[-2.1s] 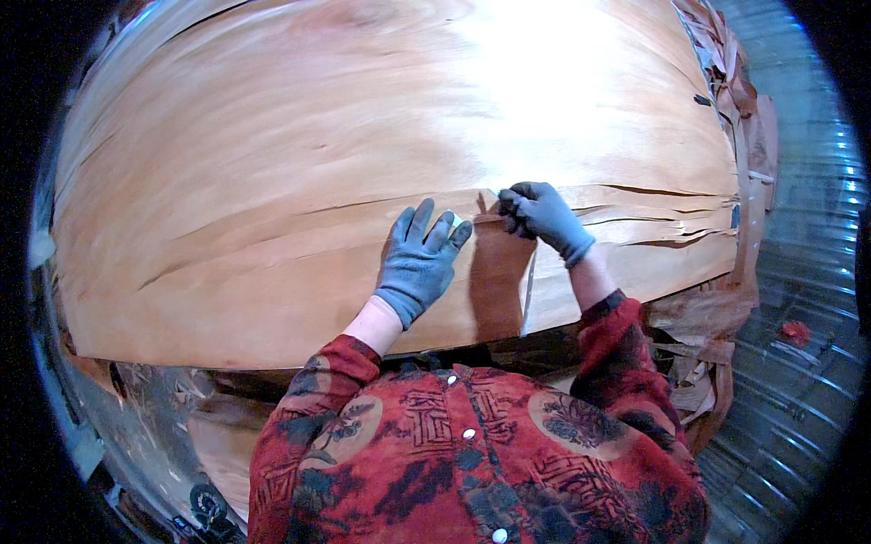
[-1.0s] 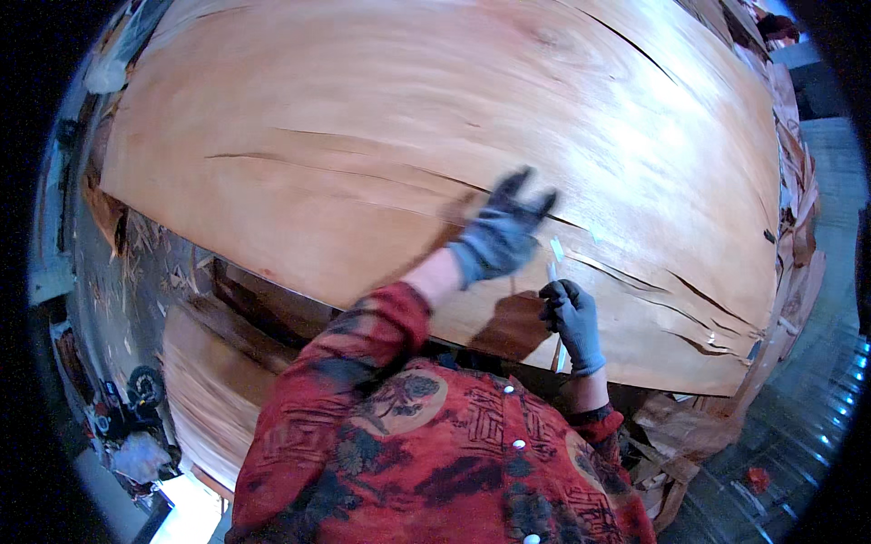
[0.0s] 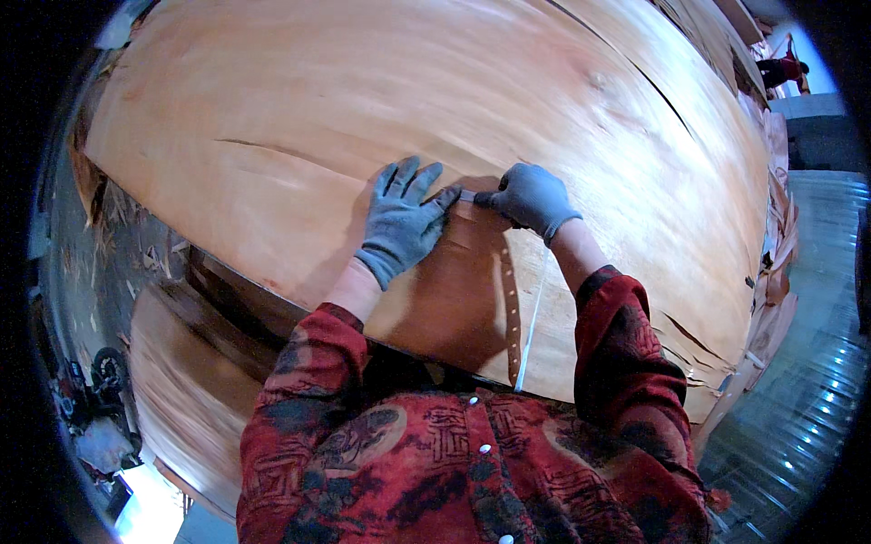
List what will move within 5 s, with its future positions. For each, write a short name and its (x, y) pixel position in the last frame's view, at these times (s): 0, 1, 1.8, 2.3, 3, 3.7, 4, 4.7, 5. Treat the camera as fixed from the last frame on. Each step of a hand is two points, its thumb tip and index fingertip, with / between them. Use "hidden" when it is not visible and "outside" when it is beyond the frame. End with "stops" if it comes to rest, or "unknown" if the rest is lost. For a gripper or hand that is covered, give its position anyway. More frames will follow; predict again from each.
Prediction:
white perforated tape strip: (538, 299) (517, 358) (500, 348) (541, 321) (437, 244) (468, 230) (476, 226) (501, 300) (608, 417)
left hand: (443, 216)/(452, 189) (479, 158)/(477, 114) (534, 231)/(532, 181) (503, 205)/(497, 150) (336, 173)/(325, 144) (344, 194)/(327, 144) (369, 158)/(341, 116) (400, 123)/(366, 93) (386, 112)/(358, 87)
right hand: (478, 198)/(509, 207) (477, 260)/(464, 271) (480, 279)/(477, 278) (546, 225)/(548, 235) (357, 187)/(365, 177) (409, 160)/(436, 141) (429, 153)/(453, 139) (545, 269)/(531, 274) (677, 463)/(681, 458)

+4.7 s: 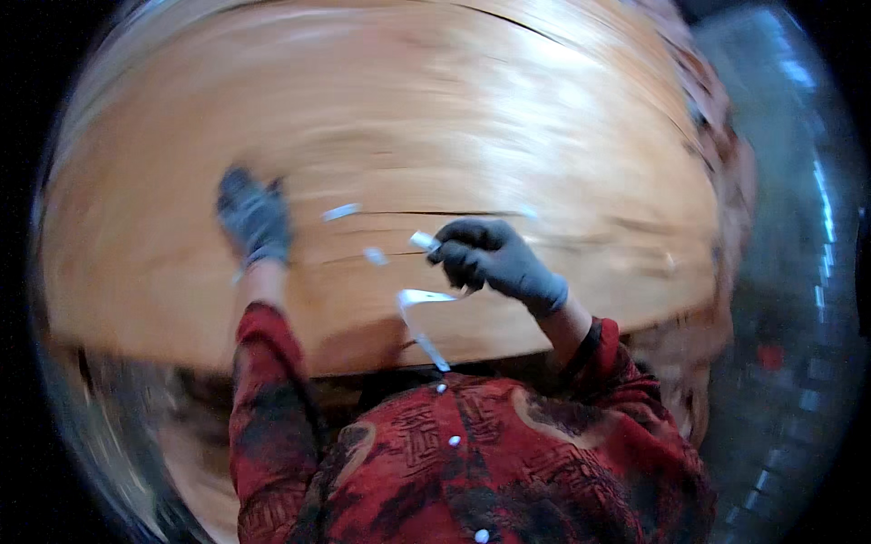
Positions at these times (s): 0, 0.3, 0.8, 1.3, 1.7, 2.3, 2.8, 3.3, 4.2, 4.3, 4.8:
white perforated tape strip: (415, 296) (609, 347) (653, 332) (624, 271) (618, 278) (618, 278) (618, 281) (645, 262) (634, 307) (640, 306) (634, 315)
left hand: (277, 179)/(238, 168) (265, 174)/(233, 164) (610, 268)/(622, 231) (610, 265)/(624, 246) stops
right hand: (442, 248)/(434, 258) (701, 360)/(702, 353) (657, 338)/(645, 334) (629, 270)/(629, 270) (624, 285)/(625, 286) (623, 284)/(625, 287) (622, 285)/(624, 289) (651, 262)/(639, 270) (631, 251)/(626, 265) (640, 249)/(632, 261) (631, 265)/(627, 281)

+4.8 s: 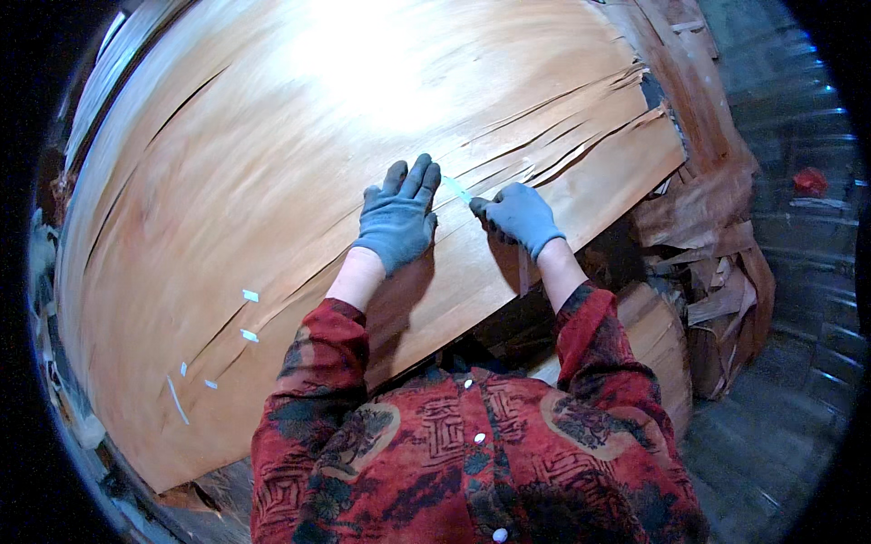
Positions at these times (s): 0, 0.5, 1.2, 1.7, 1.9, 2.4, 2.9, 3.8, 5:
white perforated tape strip: (523, 265) (526, 275) (581, 257) (631, 197) (629, 184) (630, 210) (641, 241) hidden (604, 151)
left hand: (432, 216)/(433, 170) (477, 187)/(472, 144) (467, 226)/(451, 157) (576, 157)/(569, 116) (572, 163)/(569, 120) (575, 148)/(563, 106) (549, 134)/(540, 96) (544, 120)/(530, 85) (562, 124)/(564, 86)
right hand: (472, 205)/(493, 223) (486, 216)/(509, 230) (582, 216)/(579, 224) (638, 200)/(631, 203) (634, 188)/(626, 193) (635, 209)/(628, 216) (651, 210)/(643, 212) (614, 108)/(612, 99) (566, 101)/(572, 116)

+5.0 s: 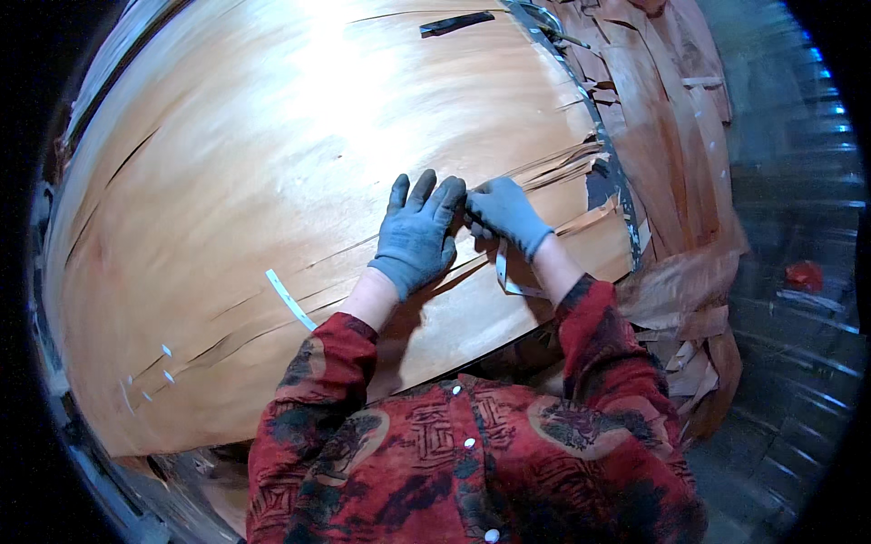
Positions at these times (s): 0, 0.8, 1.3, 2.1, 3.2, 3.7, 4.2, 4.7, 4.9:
white perforated tape strip: (501, 265) (503, 255) (519, 245) (545, 231) (511, 267) (550, 219) (544, 246) (538, 273) (482, 262)
left hand: (448, 231)/(459, 182) (469, 238)/(452, 190) (531, 230)/(510, 177) (517, 192)/(520, 150) (531, 190)/(531, 144) (537, 234)/(529, 158) (543, 244)/(561, 221) (524, 254)/(538, 208) (375, 263)/(347, 215)
right hand: (465, 197)/(470, 217) (509, 263)/(516, 284) (485, 299)/(493, 301) (521, 172)/(520, 190) (521, 272)/(517, 282) (562, 232)/(559, 251) (557, 237)/(560, 250) (540, 283)/(532, 294) (490, 273)/(486, 282)

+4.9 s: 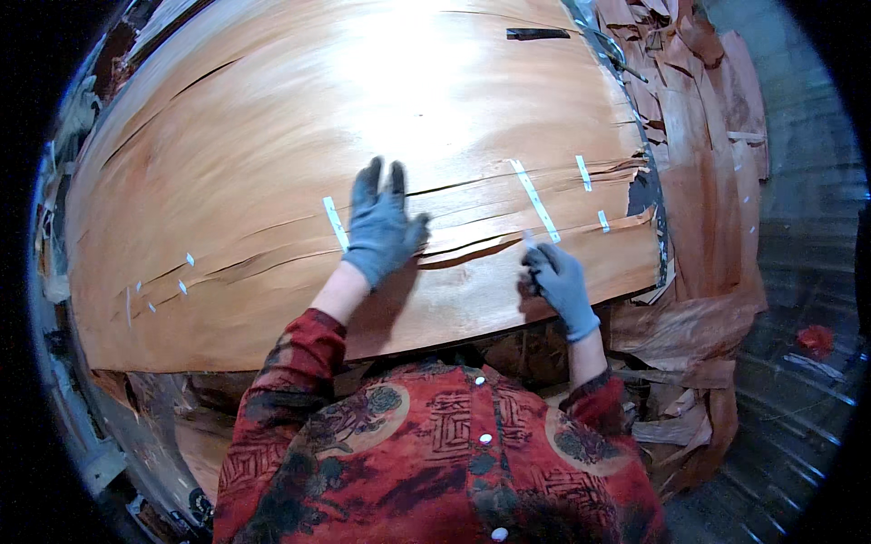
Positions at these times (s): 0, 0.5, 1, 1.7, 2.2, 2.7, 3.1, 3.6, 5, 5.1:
black utility knife: (538, 34) (538, 34) (538, 34) (538, 34) (538, 34) (538, 34) (538, 34) (534, 46) (597, 423) (615, 422)
left hand: (431, 218)/(420, 165) (411, 223)/(403, 183) (414, 223)/(404, 179) (422, 244)/(398, 182) (421, 245)/(397, 182) (454, 198)/(429, 156) (479, 199)/(450, 162) unknown
right hand: (533, 251)/(527, 261) (445, 189)/(466, 200) (444, 244)/(471, 246) (457, 179)/(493, 126) (468, 204)/(494, 162) (494, 213)/(520, 180) (559, 78)/(558, 54) (537, 48)/(535, 40) (591, 424)/(580, 427) (610, 416)/(601, 419)

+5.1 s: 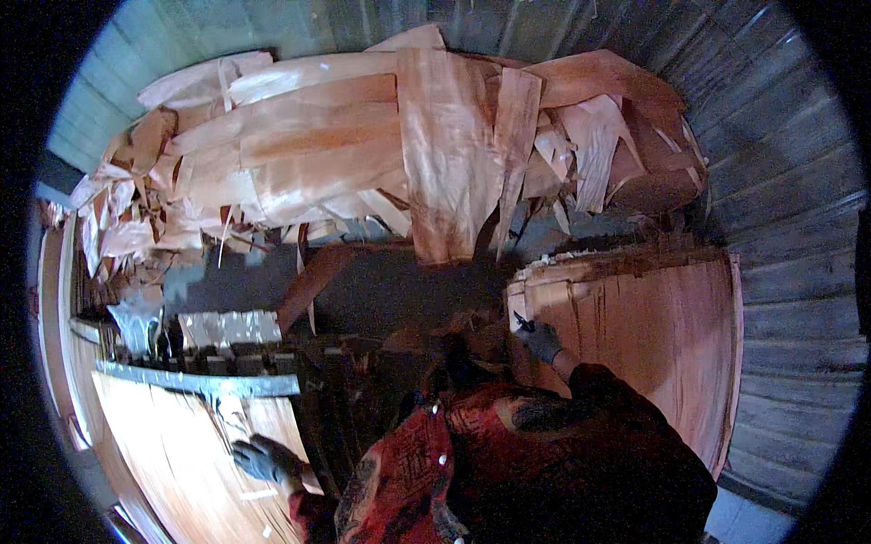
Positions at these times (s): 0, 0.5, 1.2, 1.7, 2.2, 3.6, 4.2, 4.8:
black utility knife: (527, 325) (528, 251) (561, 134) (553, 102) outside (127, 166) (146, 444) (259, 384)
long tapered veneer piece: (514, 136) (514, 136) (533, 141) (522, 102) outside (116, 199) (145, 491) (272, 461)
wide veneer scrap: (444, 156) (444, 156) (444, 156) (430, 122) (559, 58) hidden hidden hidden
right hand: (517, 331)/(523, 335) (514, 251)/(525, 249) (540, 137)/(549, 138) (544, 102)/(547, 107) outside (111, 162)/(100, 170) (132, 424)/(142, 428) (265, 388)/(275, 393)

